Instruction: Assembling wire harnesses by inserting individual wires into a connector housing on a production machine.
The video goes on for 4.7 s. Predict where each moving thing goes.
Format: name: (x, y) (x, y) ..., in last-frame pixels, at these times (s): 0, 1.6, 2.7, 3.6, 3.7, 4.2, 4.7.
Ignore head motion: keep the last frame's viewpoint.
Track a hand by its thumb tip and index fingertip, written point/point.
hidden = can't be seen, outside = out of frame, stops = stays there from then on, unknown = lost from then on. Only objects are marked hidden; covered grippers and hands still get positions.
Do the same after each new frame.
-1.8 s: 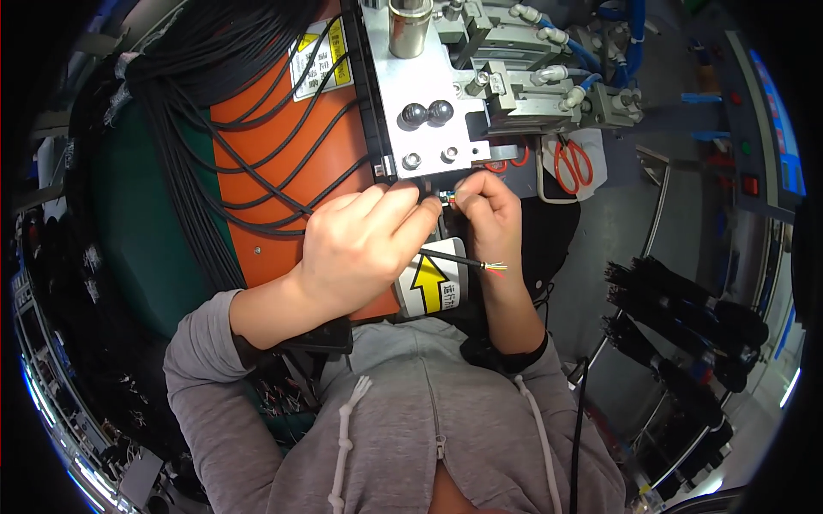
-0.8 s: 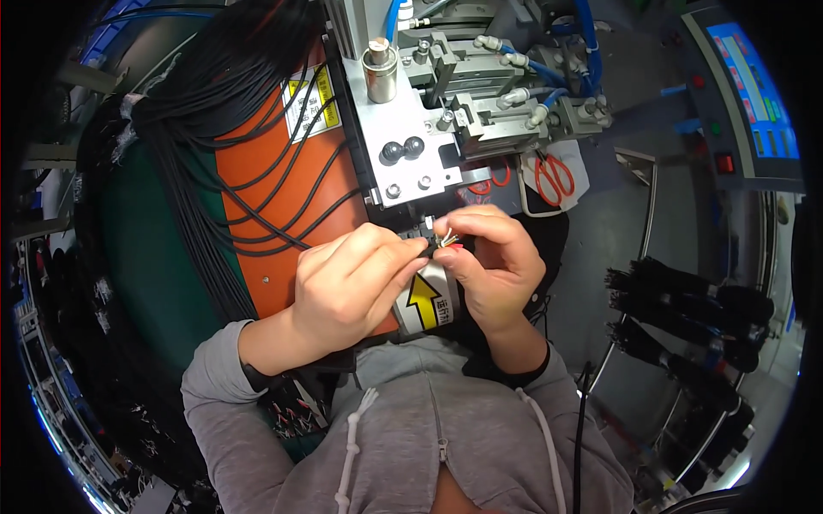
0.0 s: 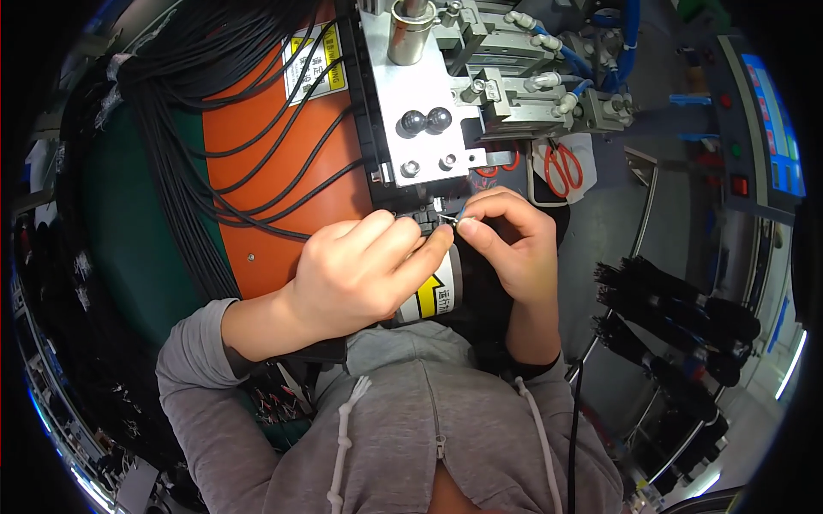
bundle of black cables with colored wire ends: (188, 221) (188, 221) (237, 198) (253, 191) (252, 190) (251, 200) (250, 200)
single black cable with colored wire ends: (293, 235) (278, 217) hidden hidden hidden hidden hidden
left hand: (404, 247)/(441, 228) (150, 92)/(121, 84) (172, 101)/(137, 113) (381, 255)/(416, 228) (377, 244)/(410, 217) (409, 271)/(418, 229) (411, 254)/(414, 226)
right hand: (460, 223)/(470, 222) (279, 277)/(255, 227) (264, 238)/(253, 257) (499, 238)/(435, 244) (487, 229)/(459, 210) (434, 248)/(450, 228) (436, 245)/(455, 227)

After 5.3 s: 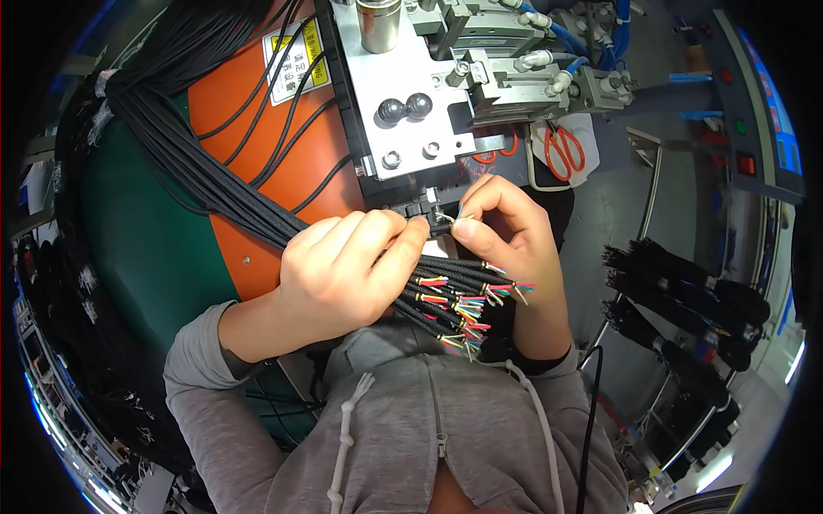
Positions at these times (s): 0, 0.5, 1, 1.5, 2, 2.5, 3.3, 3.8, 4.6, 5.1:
left hand: (399, 246)/(409, 226) (395, 247)/(427, 217) (394, 229)/(428, 201) (399, 224)/(416, 197) (385, 233)/(399, 209) (422, 260)/(424, 229) (406, 246)/(417, 223) (401, 236)/(435, 201) (397, 225)/(409, 202) (417, 239)/(435, 209)
right hand: (448, 228)/(461, 225) (458, 210)/(465, 209) (452, 196)/(457, 197) (439, 193)/(445, 194) (482, 263)/(487, 250) (432, 247)/(442, 231) (449, 227)/(462, 216) (450, 191)/(459, 194) (438, 187)/(445, 186) (480, 231)/(488, 220)

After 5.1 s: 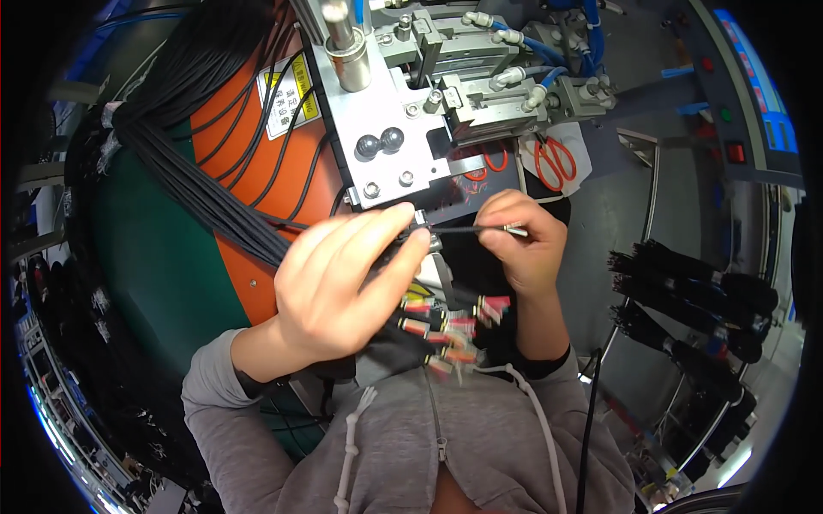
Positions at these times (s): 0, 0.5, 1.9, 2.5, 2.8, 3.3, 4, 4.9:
bundle of black cables with colored wire ends: (238, 224) (239, 231) (245, 232) (230, 230) (220, 221) (217, 225) (242, 227) (251, 241)
left hand: (404, 259)/(416, 230) (405, 266)/(400, 240) (396, 258)/(409, 229) (371, 254)/(369, 241) (383, 263)/(391, 246) (403, 292)/(400, 234) (406, 266)/(402, 240) (390, 260)/(417, 224)
right hand: (467, 247)/(474, 236) (426, 240)/(442, 224) (434, 218)/(441, 219) (510, 180)/(507, 185) (477, 218)/(474, 210) (432, 241)/(435, 227) (419, 243)/(438, 229) (437, 220)/(444, 224)

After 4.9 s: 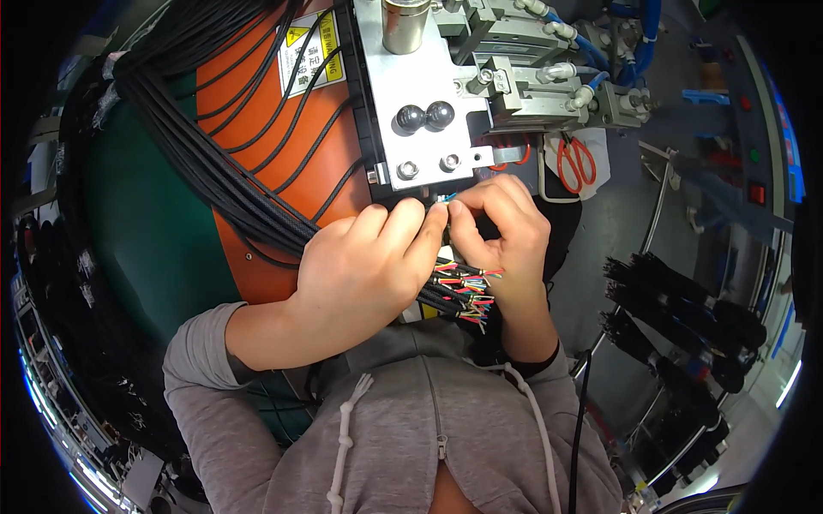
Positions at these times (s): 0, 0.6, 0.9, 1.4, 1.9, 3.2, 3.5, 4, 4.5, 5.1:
bundle of black cables with colored wire ends: (251, 208) (230, 186) (213, 171) (218, 174) (241, 192) (247, 195) (243, 191) (243, 181) (244, 183) (251, 183)
left hand: (403, 243)/(438, 208) (391, 239)/(407, 213) (388, 244)/(403, 216) (409, 248)/(418, 215) (414, 246)/(430, 216) (388, 239)/(407, 210) (380, 231)/(394, 197) (421, 256)/(440, 225) (433, 244)/(431, 221) (417, 252)/(428, 216)
right hand: (458, 206)/(465, 211) (455, 193)/(462, 192) (462, 245)/(474, 238) (436, 226)/(458, 216) (458, 219)/(474, 212) (454, 189)/(456, 196) (427, 251)/(420, 226) (453, 268)/(473, 238) (442, 249)/(472, 214) (451, 218)/(472, 213)

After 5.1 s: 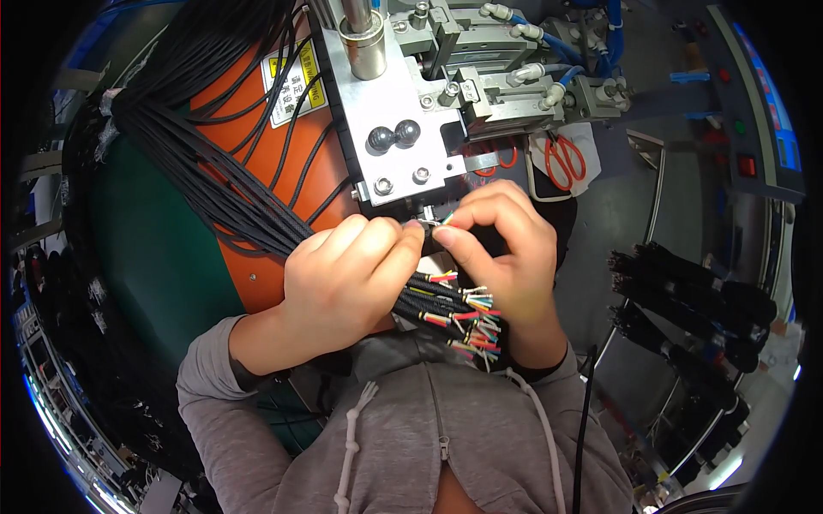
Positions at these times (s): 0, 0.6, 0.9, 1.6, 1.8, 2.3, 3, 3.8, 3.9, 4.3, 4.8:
left hand: (406, 265)/(413, 230) (402, 261)/(422, 225) (399, 259)/(416, 222) (378, 254)/(391, 218) (406, 275)/(432, 232) (402, 262)/(416, 225) (407, 267)/(422, 239) (403, 259)/(422, 226) (399, 257)/(416, 221) (399, 253)/(417, 217) (382, 252)/(392, 230)
right hand: (436, 230)/(455, 223) (448, 212)/(456, 214) (444, 208)/(450, 210) (425, 268)/(431, 253) (440, 269)/(458, 253) (430, 255)/(472, 236) (449, 245)/(464, 237) (447, 213)/(457, 215) (447, 216)/(454, 216) (438, 216)/(447, 212) (445, 206)/(450, 199)

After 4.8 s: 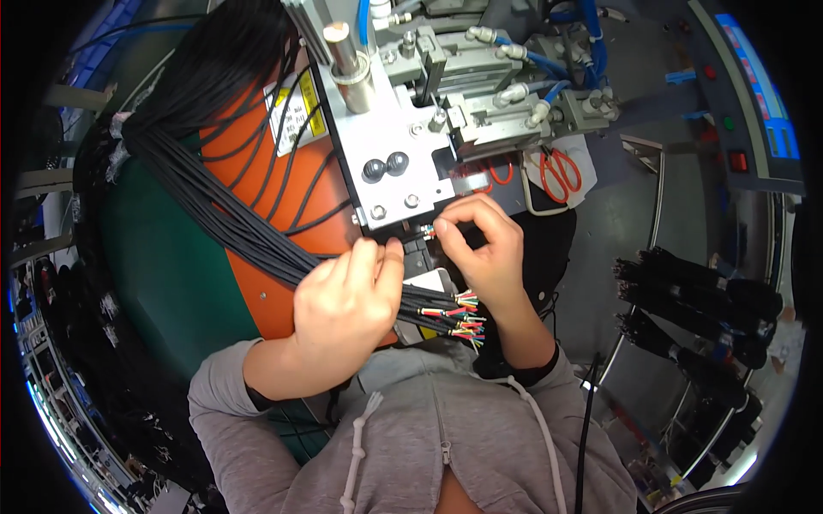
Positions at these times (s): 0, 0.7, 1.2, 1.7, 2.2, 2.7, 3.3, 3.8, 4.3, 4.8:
left hand: (385, 272)/(393, 251) (412, 278)/(412, 253) (415, 285)/(412, 257) (401, 284)/(426, 254) (394, 276)/(412, 239) (382, 276)/(394, 246) (412, 289)/(417, 256) (409, 289)/(415, 258) (401, 281)/(429, 248) (397, 275)/(414, 238)
right hand: (443, 227)/(447, 220) (427, 273)/(444, 249) (432, 256)/(451, 245) (454, 247)/(464, 248) (442, 231)/(450, 232) (439, 224)/(445, 223) (428, 273)/(439, 254) (438, 255)/(454, 248) (449, 236)/(456, 235) (441, 229)/(448, 232)

